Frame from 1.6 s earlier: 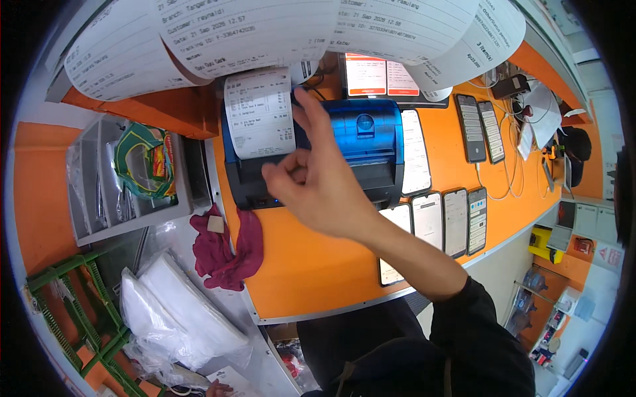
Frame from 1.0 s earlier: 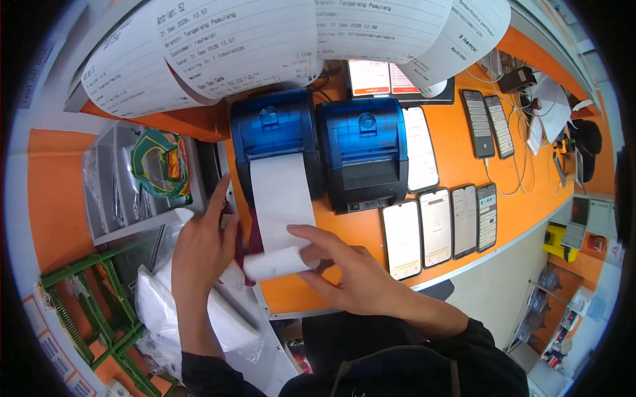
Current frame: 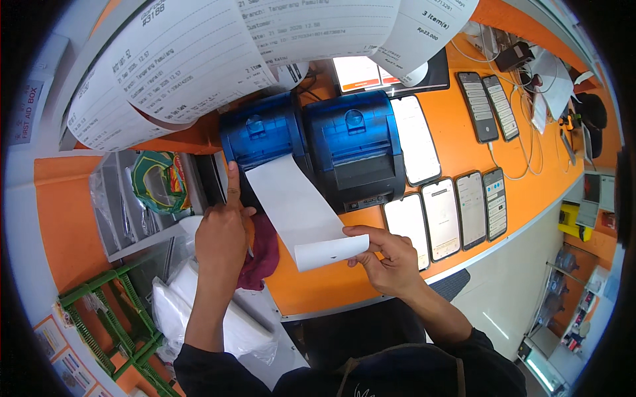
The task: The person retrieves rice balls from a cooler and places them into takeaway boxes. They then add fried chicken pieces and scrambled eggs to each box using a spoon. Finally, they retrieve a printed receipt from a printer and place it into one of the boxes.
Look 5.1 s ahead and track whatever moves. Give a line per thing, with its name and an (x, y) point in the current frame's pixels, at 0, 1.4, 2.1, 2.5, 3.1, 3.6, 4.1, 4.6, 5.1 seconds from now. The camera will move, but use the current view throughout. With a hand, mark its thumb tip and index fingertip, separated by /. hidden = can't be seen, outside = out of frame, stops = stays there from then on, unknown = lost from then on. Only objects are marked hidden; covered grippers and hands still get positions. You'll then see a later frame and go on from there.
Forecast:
long white printed receipt: (303, 218) (394, 341) outside outside outside outside outside stops
short white receipt slip: hidden (379, 387) outside outside outside outside outside stops
left hand: (248, 213)/(229, 165) (391, 371)/(380, 333) outside outside outside outside outside outside outside
right hand: (353, 251)/(344, 232) (431, 333)/(413, 211) outside outside outside outside unknown

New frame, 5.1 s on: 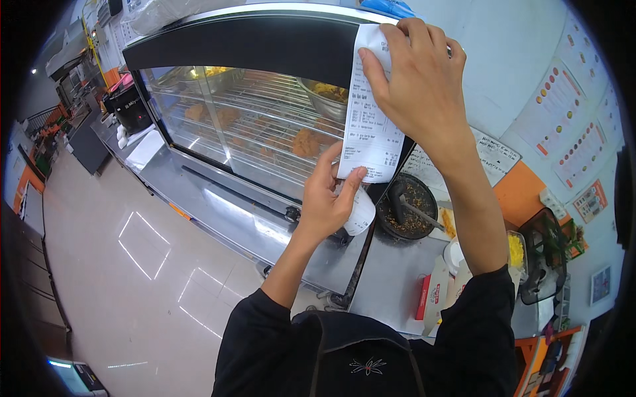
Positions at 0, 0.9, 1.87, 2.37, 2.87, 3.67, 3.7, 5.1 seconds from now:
long white printed receipt: (372, 109) (391, 123) hidden hidden (422, 97) stops
short white receipt slip: (361, 213) (383, 209) (302, 224) (326, 300) (472, 340) (500, 322) (500, 321) (493, 323)
bunch of green sauce packets: hidden hidden hidden hidden hidden (557, 235) (557, 235) (537, 228)
left hand: (363, 174)/(351, 146) (387, 167)/(374, 139) (285, 188)/(273, 160) (326, 300)/(294, 265) (469, 345)/(468, 317) (502, 318)/(497, 318) (502, 316)/(497, 317) (493, 316)/(488, 314)
right hand: (372, 54)/(392, 38) (367, 27)/(387, 17) (309, 46)/(335, 2) (294, 47)/outside (491, 316)/(478, 303) (563, 262)/(560, 261) (562, 250)/(560, 249) (540, 228)/(538, 226)

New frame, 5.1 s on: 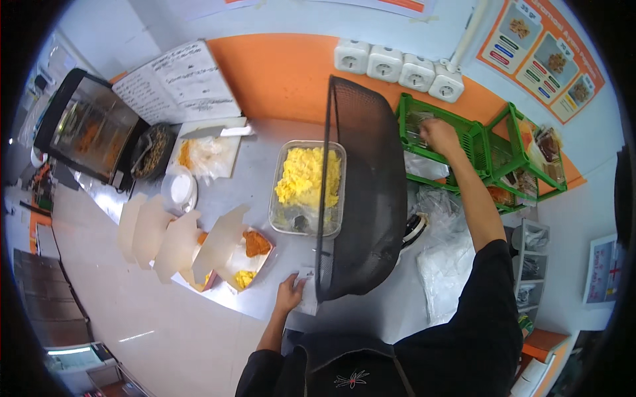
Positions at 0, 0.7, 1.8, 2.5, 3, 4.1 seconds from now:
short white receipt slip: (307, 293) (291, 301) (249, 336) (241, 290) (193, 318) (181, 309)
bunch of green sauce packets: (417, 129) (427, 129) (277, 313) (257, 256) (210, 251) hidden
left hand: (303, 281)/(299, 275) (278, 296)/(283, 294) (252, 307)/(254, 301) (256, 258)/(244, 243) (190, 290)/(193, 284) (172, 283)/(176, 282)
right hand: (422, 130)/(422, 127) (422, 140)/(428, 133) (282, 297)/(283, 296) (249, 243)/(258, 237) (198, 243)/(201, 239) (173, 228)/(163, 237)

